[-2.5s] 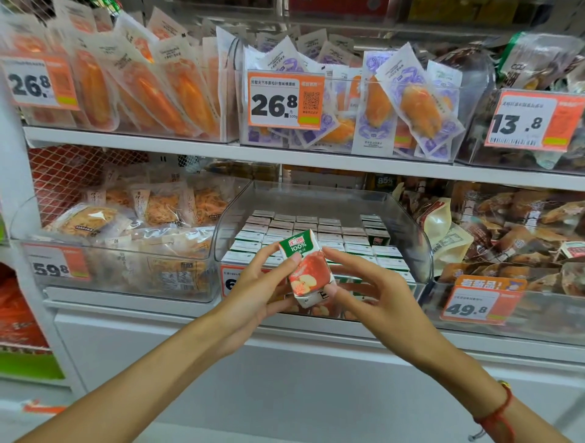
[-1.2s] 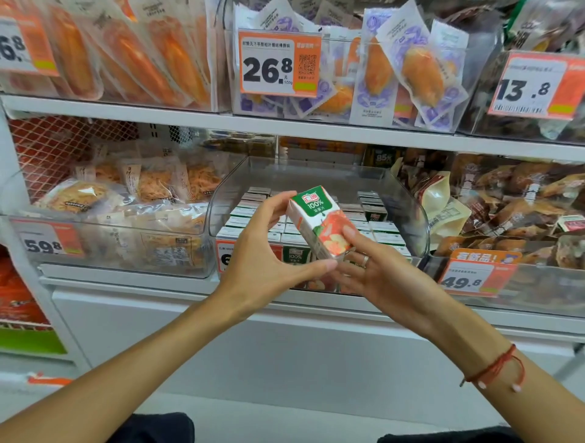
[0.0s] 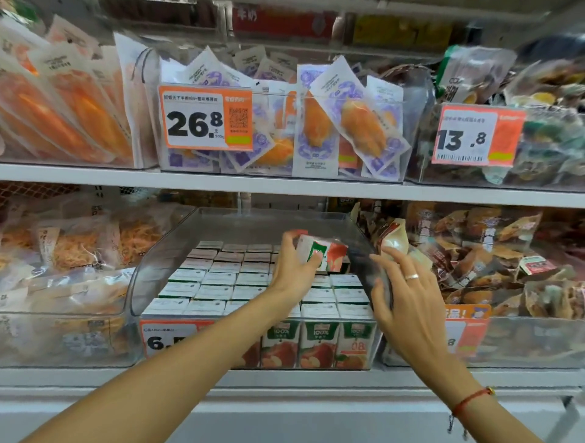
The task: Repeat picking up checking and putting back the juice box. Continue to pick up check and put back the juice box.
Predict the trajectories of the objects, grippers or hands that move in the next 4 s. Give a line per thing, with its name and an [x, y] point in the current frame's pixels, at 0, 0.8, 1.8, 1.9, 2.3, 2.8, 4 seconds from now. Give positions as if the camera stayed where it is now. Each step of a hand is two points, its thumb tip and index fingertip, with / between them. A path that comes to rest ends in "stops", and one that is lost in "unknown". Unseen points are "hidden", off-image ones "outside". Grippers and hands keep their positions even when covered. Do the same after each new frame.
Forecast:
apple juice box: [322, 255] [342, 268] stops
orange juice box marked 08: hidden hidden [337, 260] [336, 258] [331, 236] [268, 292] [248, 323]
left hand: [317, 250]/[305, 229] [338, 267]/[342, 263] [335, 264]/[331, 255] [336, 263]/[331, 253] [326, 218]/[316, 215] [240, 269]/[242, 271] [228, 314]/[249, 316]
right hand: [379, 280]/[377, 257] [387, 287]/[382, 268] [387, 287]/[382, 264] [386, 288]/[381, 263] [386, 289]/[381, 266] [343, 291]/[345, 272] [261, 350]/[256, 338]

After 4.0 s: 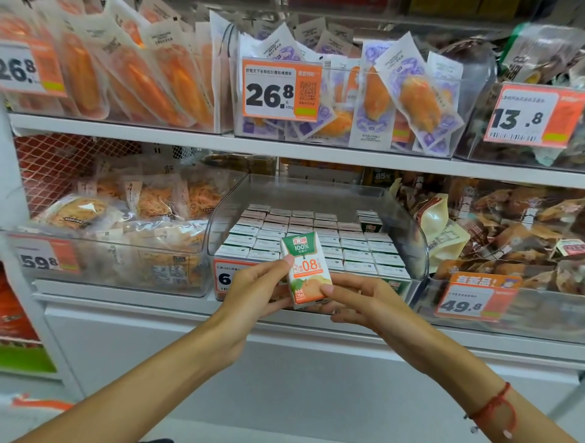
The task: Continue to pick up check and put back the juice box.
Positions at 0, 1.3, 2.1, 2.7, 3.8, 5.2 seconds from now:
orange juice box marked 08: [306, 267] [315, 258] [309, 260] [319, 256] [319, 266] [299, 265]
left hand: [291, 258]/[306, 263] [320, 288]/[309, 230] [291, 251]/[300, 248] [311, 276]/[315, 229] [302, 260]/[304, 250] [303, 265]/[302, 256]
right hand: [319, 286]/[311, 280] [344, 261]/[327, 261] [311, 289]/[325, 251] [336, 277]/[333, 238] [346, 263]/[334, 249] [300, 296]/[300, 268]

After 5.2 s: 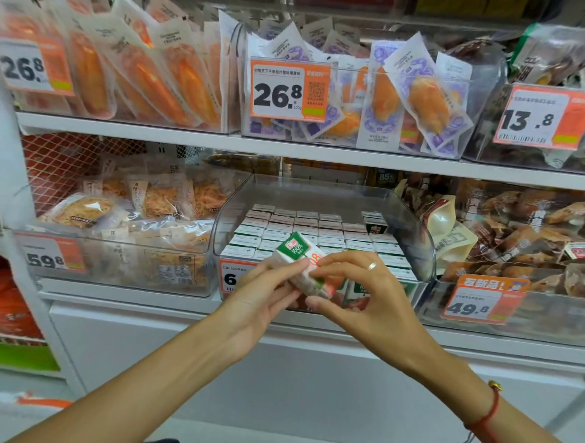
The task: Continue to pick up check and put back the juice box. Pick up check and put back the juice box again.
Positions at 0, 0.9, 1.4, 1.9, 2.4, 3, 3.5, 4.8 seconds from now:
orange juice box marked 08: [306, 267] [334, 255] [359, 214] [378, 218] [379, 218] [381, 227] stops
left hand: [311, 266]/[309, 257] [338, 274]/[328, 236] [354, 225]/[346, 209] [373, 227]/[374, 209] [370, 224]/[377, 205] [378, 233]/[380, 220] [374, 222]/[375, 216] [354, 178]/[346, 176]
right hand: [308, 298]/[308, 270] [345, 269]/[347, 234] [425, 250]/[425, 234] [423, 251]/[423, 232] [424, 253]/[419, 235] [424, 252]/[420, 234] [424, 252]/[419, 234] [423, 254]/[416, 248]

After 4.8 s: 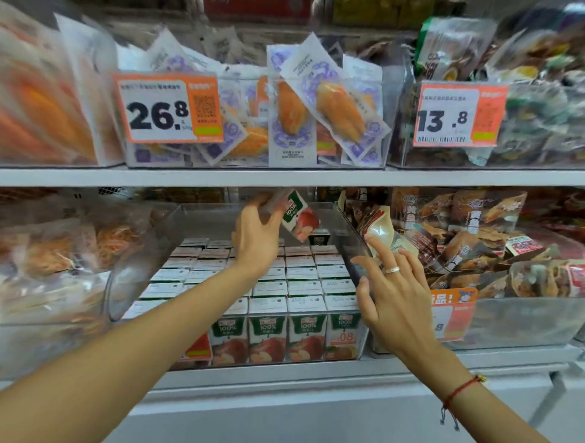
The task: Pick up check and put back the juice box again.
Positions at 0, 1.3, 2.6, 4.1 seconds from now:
apple juice box: [296, 215] [243, 345] [214, 333] [238, 325]
left hand: [281, 198]/[276, 196] [230, 316]/[229, 316] [205, 310]/[213, 299] [198, 311]/[223, 314]
right hand: [365, 276]/[360, 267] [248, 304]/[237, 329] [223, 357]/[223, 323] [236, 349]/[253, 309]

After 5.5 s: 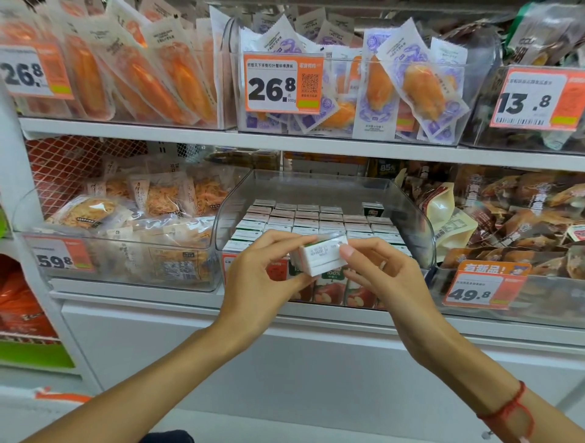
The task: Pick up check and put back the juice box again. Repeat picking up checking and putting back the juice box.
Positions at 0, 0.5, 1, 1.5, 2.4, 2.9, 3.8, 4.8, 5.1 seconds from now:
apple juice box: [321, 256] [326, 251] [301, 259] [319, 257] [325, 234] [335, 253] [365, 199] [357, 216] [348, 222]
left hand: [315, 274]/[316, 231] [324, 266]/[323, 234] [292, 243]/[291, 232] [328, 252]/[303, 235] [341, 275]/[303, 206] [324, 250]/[327, 244] [366, 197]/[365, 178] [376, 210]/[380, 210] [359, 210]/[370, 204]
right hand: [350, 250]/[336, 247] [356, 245]/[342, 244] [322, 276]/[310, 237] [345, 249]/[335, 234] [342, 238]/[318, 249] [354, 232]/[353, 229] [421, 223]/[413, 222] stops

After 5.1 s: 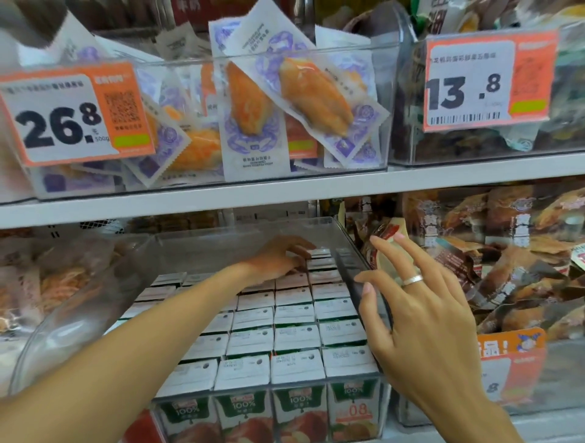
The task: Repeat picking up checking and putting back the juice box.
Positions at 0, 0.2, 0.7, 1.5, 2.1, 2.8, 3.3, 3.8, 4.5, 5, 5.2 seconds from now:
apple juice box: hidden hidden [301, 256] [261, 301] outside outside [184, 442] [169, 423] outside [153, 435] [167, 437]
left hand: [301, 261]/[313, 250] [304, 259]/[310, 244] [307, 268]/[314, 247] [215, 279]/[212, 269] outside/[178, 405] outside/[141, 411] [142, 436]/[173, 407] [135, 416]/[146, 382] outside/[152, 381] [143, 422]/[174, 396] [137, 435]/[182, 391]
right hand: [367, 285]/[360, 287] [370, 285]/[360, 285] [372, 285]/[363, 283] [351, 319]/[350, 297] [149, 416]/outside [197, 417]/[139, 417] [208, 406]/[187, 406] outside/[188, 409] outside/[151, 434] outside/[184, 415] [188, 418]/[177, 412]

